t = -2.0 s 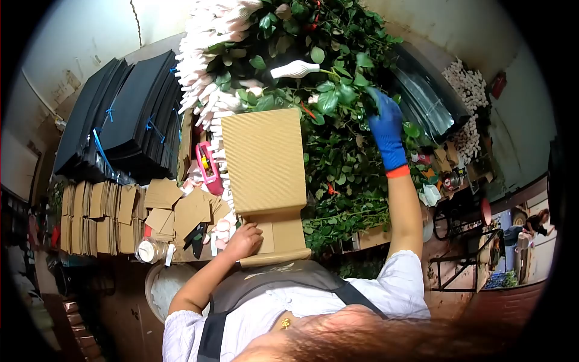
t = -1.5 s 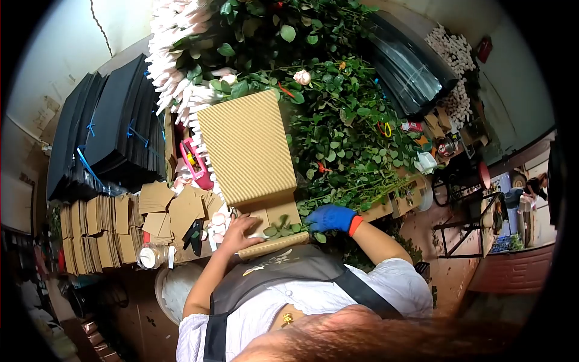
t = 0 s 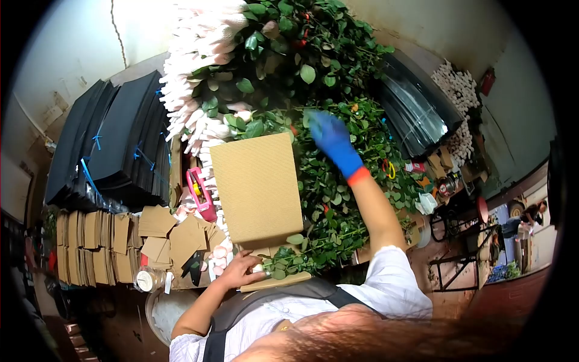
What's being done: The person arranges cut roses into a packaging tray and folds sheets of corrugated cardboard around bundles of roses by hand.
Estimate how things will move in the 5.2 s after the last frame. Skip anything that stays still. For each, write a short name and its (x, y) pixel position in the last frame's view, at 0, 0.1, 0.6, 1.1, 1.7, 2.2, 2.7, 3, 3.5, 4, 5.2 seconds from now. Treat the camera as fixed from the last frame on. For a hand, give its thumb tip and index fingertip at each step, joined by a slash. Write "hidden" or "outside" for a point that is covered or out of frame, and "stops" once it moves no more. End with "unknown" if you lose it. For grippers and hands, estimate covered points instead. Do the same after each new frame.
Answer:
pale pink rose with leafy stem: hidden hidden (310, 186) (306, 248) hidden hidden hidden hidden hidden hidden hidden
pale pink rose with leafy stem: hidden hidden hidden (295, 121) (295, 124) (312, 126) (310, 250) hidden hidden hidden hidden
pale pink rose with leafy stem: hidden hidden hidden hidden hidden hidden hidden hidden (324, 116) (331, 125) (328, 128)
left hand: (263, 275)/(261, 262) (262, 271)/(260, 262) (261, 270)/(259, 265) (261, 269)/(260, 257) (257, 261)/(259, 255) (257, 261)/(258, 256) (258, 261)/(255, 246) (258, 261)/(254, 247) (258, 261)/(254, 247) (258, 261)/(254, 246) (256, 254)/(253, 246)
right hand: (308, 131)/(307, 124) (303, 109)/(302, 100) (329, 183)/(316, 178) (316, 235)/(312, 230) (317, 124)/(317, 120) (359, 148)/(350, 135) (330, 240)/(328, 233) (341, 119)/(338, 108) (359, 117)/(355, 107) (378, 130)/(373, 123) (346, 115)/(345, 105)

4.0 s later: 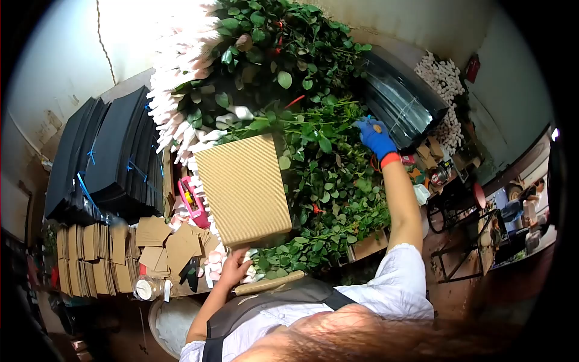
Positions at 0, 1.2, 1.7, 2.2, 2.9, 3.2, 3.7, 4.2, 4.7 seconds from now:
pale pink rose with leafy stem: (312, 125) (308, 128) (311, 111) (321, 125) (320, 178) (317, 174) (335, 203) (285, 249) (285, 245)
right hand: (359, 125)/(354, 119) (324, 113)/(323, 104) (337, 114)/(339, 108) (361, 140)/(364, 132) (343, 184)/(346, 174) (364, 171)/(361, 163) (359, 183)/(354, 169) (321, 232)/(307, 225) (264, 259)/(263, 247)

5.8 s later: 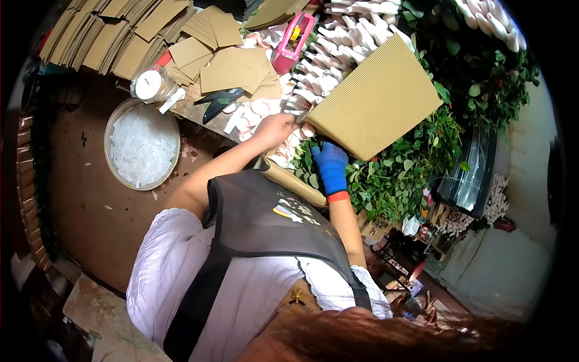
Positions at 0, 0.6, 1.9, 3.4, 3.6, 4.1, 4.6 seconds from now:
left hand: (297, 127)/(288, 127) (278, 159)/(268, 152) (283, 166)/(286, 126) (294, 149)/(289, 123) (296, 145)/(291, 122) (297, 142)/(292, 129) (297, 141)/(293, 129)
right hand: (313, 148)/(322, 147) (299, 170)/(303, 163) (297, 162)/(302, 156) (306, 145)/(311, 143) (305, 147)/(310, 144) (310, 146)/(310, 136) (324, 150)/(324, 138)

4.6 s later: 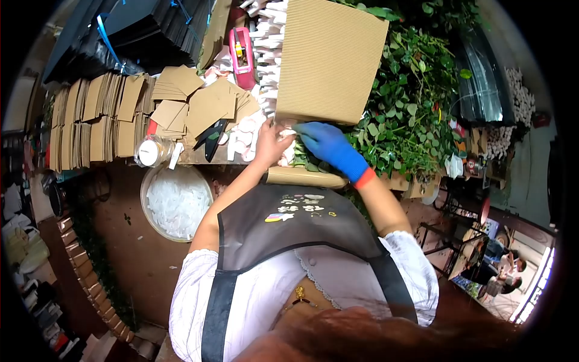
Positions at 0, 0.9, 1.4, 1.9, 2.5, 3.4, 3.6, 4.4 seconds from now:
large corrugated cardboard sheet: (326, 83) (313, 155) (307, 149) (312, 138) (311, 148) (315, 149) stops
small flat cardboard piece: hidden (210, 107) (210, 107) (205, 107) (299, 142) (303, 146) stops
left hand: (292, 138)/(285, 129) (291, 151)/(287, 138) (300, 160)/(315, 136) (304, 152)/(316, 135) (301, 155)/(307, 136) (295, 153)/(296, 148) stops
right hand: (310, 133)/(305, 122) (316, 165)/(314, 143) (300, 181)/(294, 166) (211, 118)/(201, 110) (308, 150)/(311, 154) (407, 130)/(407, 120) (407, 134)/(408, 128) (465, 155)/(467, 149)

